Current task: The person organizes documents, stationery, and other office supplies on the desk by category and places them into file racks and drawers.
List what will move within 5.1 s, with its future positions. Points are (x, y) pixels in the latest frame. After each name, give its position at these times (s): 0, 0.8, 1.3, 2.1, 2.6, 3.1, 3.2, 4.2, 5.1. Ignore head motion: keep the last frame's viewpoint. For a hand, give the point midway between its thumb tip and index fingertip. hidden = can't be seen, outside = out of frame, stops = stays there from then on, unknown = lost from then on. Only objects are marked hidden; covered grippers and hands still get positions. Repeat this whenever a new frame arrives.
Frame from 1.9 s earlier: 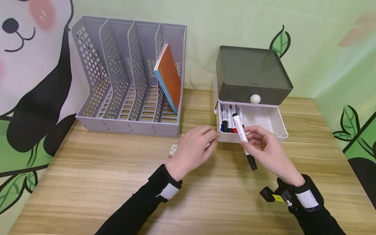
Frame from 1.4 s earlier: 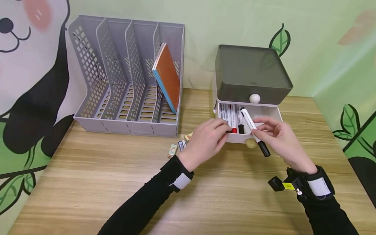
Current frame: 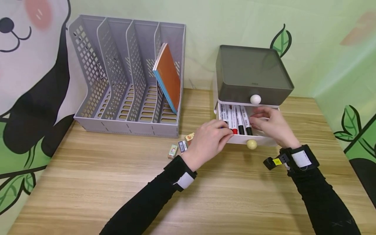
white drawer with yellow knob: (251, 127) (251, 127) (251, 127) (251, 127) (251, 127) (251, 127) (251, 127) (251, 125) (249, 116)
left hand: (227, 134) (227, 133) (227, 133) (229, 133) (228, 136) (227, 131) (226, 131) (223, 133) (221, 124)
right hand: (245, 116) (235, 119) (233, 121) (233, 120) (235, 121) (237, 132) (237, 134) (239, 137) (242, 123)

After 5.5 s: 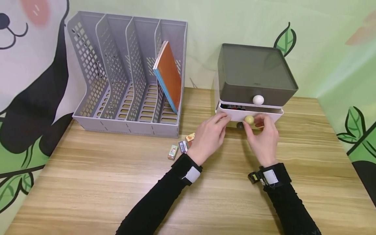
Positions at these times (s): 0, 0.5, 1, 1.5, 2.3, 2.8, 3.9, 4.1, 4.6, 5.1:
left hand: (223, 122) (223, 120) (224, 120) (221, 124) (213, 122) (213, 122) (213, 124) (213, 123) (214, 125) (215, 129)
right hand: (243, 120) (243, 116) (243, 115) (242, 120) (241, 126) (234, 125) (234, 133) (234, 131) (229, 128) (233, 136)

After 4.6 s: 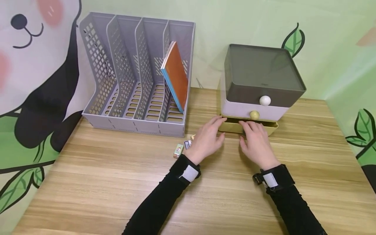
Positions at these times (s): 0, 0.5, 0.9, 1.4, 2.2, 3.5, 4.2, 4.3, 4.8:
yellow drawer with dark knob: (248, 127) (249, 130) (251, 135) (251, 138) stops
pale green patterned eraser: (179, 151) (179, 151) (179, 151) (179, 151) (179, 151) (179, 151) (179, 151) (179, 151) (190, 142)
left hand: (220, 125) (221, 129) (222, 138) (220, 148) (220, 149) (185, 141) (178, 149) (178, 149) (191, 141)
right hand: (235, 128) (238, 137) (239, 147) (239, 156) (237, 158) (208, 144) (206, 147) (207, 147) (209, 141)

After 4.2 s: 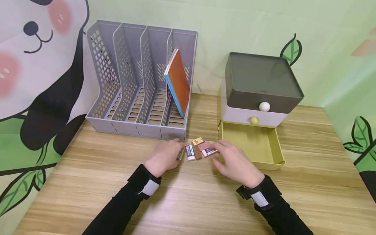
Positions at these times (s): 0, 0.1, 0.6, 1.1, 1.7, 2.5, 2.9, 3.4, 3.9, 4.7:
pale green patterned eraser: (180, 155) (180, 154) (191, 145) (207, 141) (215, 142) (232, 140) (228, 140) (226, 140) (224, 139) hidden
left hand: (179, 152) (179, 152) (192, 144) (206, 140) (211, 140) (204, 141) (201, 141) (200, 141) (198, 143) (190, 148)
right hand: (207, 151) (208, 151) (210, 145) (210, 137) (213, 136) (226, 135) (223, 136) (223, 136) (219, 136) (213, 137)

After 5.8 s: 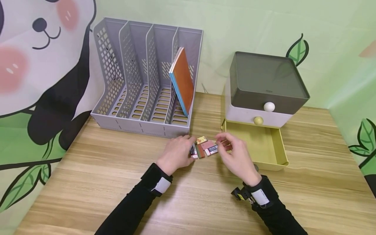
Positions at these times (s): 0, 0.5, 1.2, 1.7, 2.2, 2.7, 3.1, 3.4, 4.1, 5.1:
white eraser with dark blue label: (193, 151) (192, 150) (197, 141) (203, 140) (206, 140) (213, 139) (230, 134) (237, 135) (235, 137) (231, 140)
left hand: (193, 147) (192, 146) (196, 138) (200, 137) (202, 137) (206, 137) (207, 137) (213, 143) (220, 154) (218, 155)
right hand: (212, 140) (212, 140) (207, 137) (205, 135) (206, 135) (212, 134) (227, 130) (234, 131) (232, 132) (229, 134)

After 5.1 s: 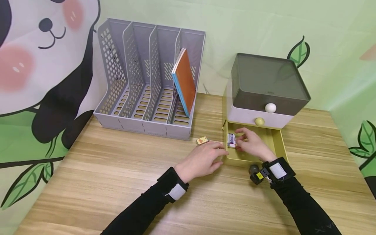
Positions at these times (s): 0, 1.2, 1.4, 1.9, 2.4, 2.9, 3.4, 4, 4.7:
orange and green eraser: hidden (202, 151) (203, 151) (205, 152) (206, 152) (202, 151) (202, 146) (212, 141) (218, 140)
left hand: (220, 155) (198, 148) (199, 149) (200, 150) (201, 148) (198, 148) (198, 144) (207, 139) (212, 139)
right hand: (230, 135) (223, 137) (223, 137) (223, 138) (223, 138) (223, 138) (224, 137) (220, 136) (216, 138)

